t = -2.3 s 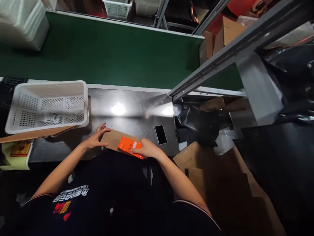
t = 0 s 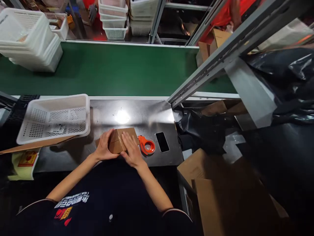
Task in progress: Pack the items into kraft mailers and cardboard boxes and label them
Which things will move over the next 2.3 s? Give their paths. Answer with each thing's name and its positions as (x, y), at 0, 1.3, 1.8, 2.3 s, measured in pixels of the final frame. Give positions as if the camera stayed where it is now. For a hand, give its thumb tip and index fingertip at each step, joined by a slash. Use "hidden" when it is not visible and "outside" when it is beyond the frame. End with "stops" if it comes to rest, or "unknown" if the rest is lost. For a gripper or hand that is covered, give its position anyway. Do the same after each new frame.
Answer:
small printed cardboard box: (119, 141) (120, 136) (116, 136) (113, 132)
white shipping label: (60, 130) (57, 125) (66, 108) (121, 148)
left hand: (118, 153)/(111, 128) (62, 126)/(63, 125) (61, 104)/(59, 102) (119, 141)/(115, 139)
right hand: (120, 150)/(122, 135) (132, 148)/(136, 144) (124, 144)/(127, 141) (122, 134)/(122, 139)

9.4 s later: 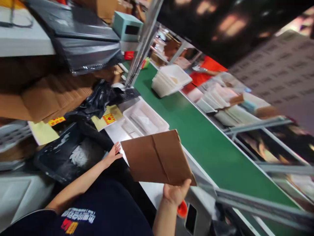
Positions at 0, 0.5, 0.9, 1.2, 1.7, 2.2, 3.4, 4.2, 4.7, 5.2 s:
orange tape dispenser: (182, 209) (182, 209) (182, 209) (182, 209) (182, 209) (182, 209) (179, 181) (183, 186) (182, 183) (185, 183)
plain brown cardboard box: (158, 159) (182, 197) (181, 188) (171, 183) (167, 181) (168, 180) (166, 170) (178, 172) (175, 171) (167, 170)
left hand: (123, 153)/(121, 147) (163, 193)/(164, 189) (160, 163)/(158, 161) (166, 173)/(160, 163) (155, 163)/(158, 165) (162, 166)/(158, 164) (172, 165)/(165, 162) (184, 173)/(174, 172) (179, 169)/(171, 170) (163, 154)/(155, 156)
right hand: (188, 176)/(182, 165) (204, 194)/(202, 189) (202, 205)/(192, 183) (176, 188)/(177, 178) (178, 199)/(175, 192) (176, 195)/(175, 192) (181, 187)/(178, 188) (184, 196)/(181, 194) (182, 192)/(179, 191) (183, 189)/(184, 195)

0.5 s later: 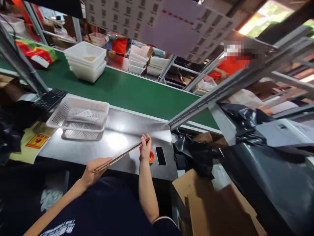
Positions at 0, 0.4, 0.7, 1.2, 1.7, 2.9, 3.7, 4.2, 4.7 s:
orange tape dispenser: (151, 157) (151, 157) (151, 157) (151, 157) (151, 157) (126, 144) (128, 145) (125, 143) (127, 142)
plain brown cardboard box: (122, 155) (124, 148) (123, 150) (122, 150) (121, 148) (117, 142) (122, 137) (121, 138) (117, 141)
left hand: (108, 166)/(111, 160) (99, 143)/(107, 140) (116, 145)/(113, 140) (106, 145)/(111, 144) (111, 143)/(110, 143) (116, 135)/(115, 136) (121, 135)/(117, 140) (118, 135)/(114, 141) (106, 132)/(103, 139)
right hand: (143, 137)/(146, 134) (143, 146)/(136, 136) (130, 149)/(131, 140) (137, 155)/(134, 152) (134, 153)/(133, 152) (125, 147)/(128, 148) (129, 151)/(132, 150) (126, 150)/(129, 150) (127, 147)/(133, 149)

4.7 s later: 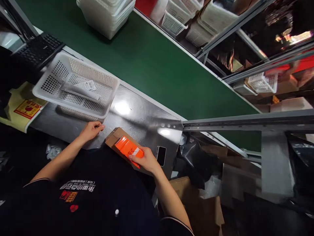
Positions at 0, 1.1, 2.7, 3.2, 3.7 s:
orange tape dispenser: (129, 150) (130, 149) (135, 156) (142, 155) (149, 153)
plain brown cardboard box: (117, 140) (118, 139) (109, 131) (125, 133) (143, 135)
left hand: (105, 126)/(100, 131) (105, 134)/(113, 129) (119, 147)/(121, 146) unknown
right hand: (128, 157)/(133, 158) (124, 151)/(129, 155) (128, 150)/(130, 151) unknown

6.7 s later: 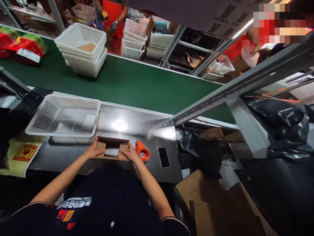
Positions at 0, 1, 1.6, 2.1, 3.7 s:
orange tape dispenser: (142, 151) (142, 151) (141, 148) (118, 147) (115, 150)
right hand: (120, 149)/(124, 140) (124, 152)/(125, 149) (136, 153)/(140, 154) (123, 155)/(125, 154) (118, 155)/(121, 157)

